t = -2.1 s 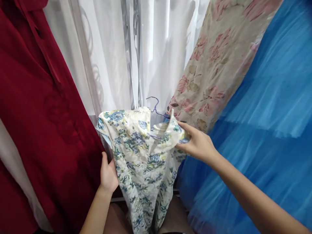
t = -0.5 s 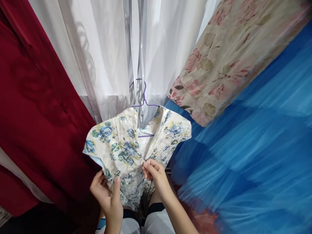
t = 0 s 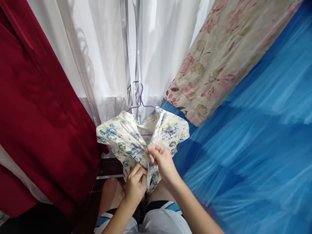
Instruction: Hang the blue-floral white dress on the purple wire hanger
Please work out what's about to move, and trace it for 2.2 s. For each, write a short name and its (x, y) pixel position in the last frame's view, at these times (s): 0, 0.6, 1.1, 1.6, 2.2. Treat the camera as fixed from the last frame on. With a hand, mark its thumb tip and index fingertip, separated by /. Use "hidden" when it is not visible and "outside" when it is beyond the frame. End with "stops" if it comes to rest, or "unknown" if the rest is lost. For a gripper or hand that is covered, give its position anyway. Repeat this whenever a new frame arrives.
blue-floral white dress: (141, 156) (140, 154) (138, 153) (133, 150) (151, 153)
left hand: (144, 171)/(148, 176) (135, 127)/(137, 120) (142, 118)/(142, 121) (112, 106)/(114, 109) (134, 140)/(135, 143)
right hand: (147, 145)/(147, 153) (142, 123)/(144, 129) (142, 121)/(145, 128) (145, 137)/(149, 144) (165, 147)/(168, 155)

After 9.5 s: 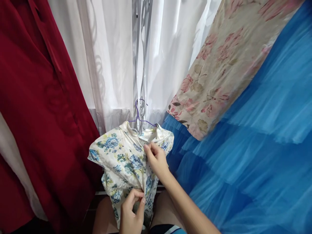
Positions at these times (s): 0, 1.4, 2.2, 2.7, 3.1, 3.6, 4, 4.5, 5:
blue-floral white dress: (133, 170) (134, 171) (147, 208) (167, 215) (159, 174) (142, 179) (149, 178) (143, 165) (131, 159)
left hand: (144, 197)/(144, 199) (105, 149)/(104, 153) (153, 181)/(158, 184) unknown
right hand: (144, 146)/(148, 155) (139, 157)/(141, 165) (156, 197)/(143, 195) (179, 204)/(178, 201) (172, 130)/(175, 131) (152, 129)/(153, 130) (154, 127)/(164, 130) (153, 128)/(165, 131) (146, 130)/(150, 137)

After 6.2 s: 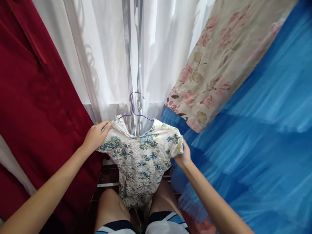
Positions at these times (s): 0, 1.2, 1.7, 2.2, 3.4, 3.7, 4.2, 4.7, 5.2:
blue-floral white dress: (140, 162) hidden hidden (137, 168) (140, 163) (138, 162) (140, 156) (134, 157) (142, 158)
purple wire hanger: (134, 122) hidden hidden (142, 121) stops

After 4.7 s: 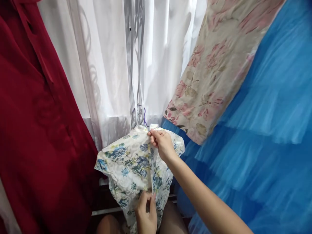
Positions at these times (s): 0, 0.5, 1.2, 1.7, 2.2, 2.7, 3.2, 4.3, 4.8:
blue-floral white dress: (139, 174) (149, 176) (143, 164) (161, 178) (160, 184) (162, 217) (148, 198) (153, 173) (158, 176)
purple wire hanger: (145, 124) (145, 124) (145, 124) (145, 124) (145, 124) (145, 124) (145, 124) (149, 130) (145, 132)
left hand: (155, 195)/(156, 202) (142, 170)/(140, 163) (99, 133)/(101, 137) (139, 162)/(139, 165) (181, 205)/(182, 204) (145, 215)/(150, 216) (115, 188)/(111, 180) (127, 144)/(130, 142) (113, 143)/(114, 138)
right hand: (152, 127)/(150, 136) (154, 139)/(152, 145) (149, 158)/(153, 165) (182, 170)/(186, 178) (162, 180)/(158, 195) (159, 194)/(154, 216) (170, 184)/(166, 178) (184, 147)/(184, 129) (180, 139)/(176, 145)

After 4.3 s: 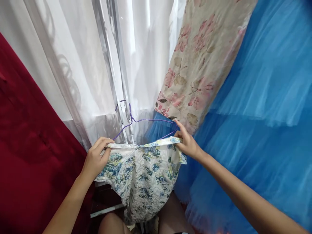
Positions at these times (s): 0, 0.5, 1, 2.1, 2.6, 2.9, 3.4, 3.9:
blue-floral white dress: (144, 175) (148, 179) (142, 185) hidden hidden (122, 197) (126, 188) (121, 191)
purple wire hanger: (136, 129) (131, 132) (131, 132) hidden (117, 141) stops
left hand: (111, 148)/(115, 145) (95, 149)/(97, 142) (83, 163)/(85, 157) unknown
right hand: (175, 142)/(174, 122) (170, 134)/(166, 141) (179, 134)/(168, 137) unknown

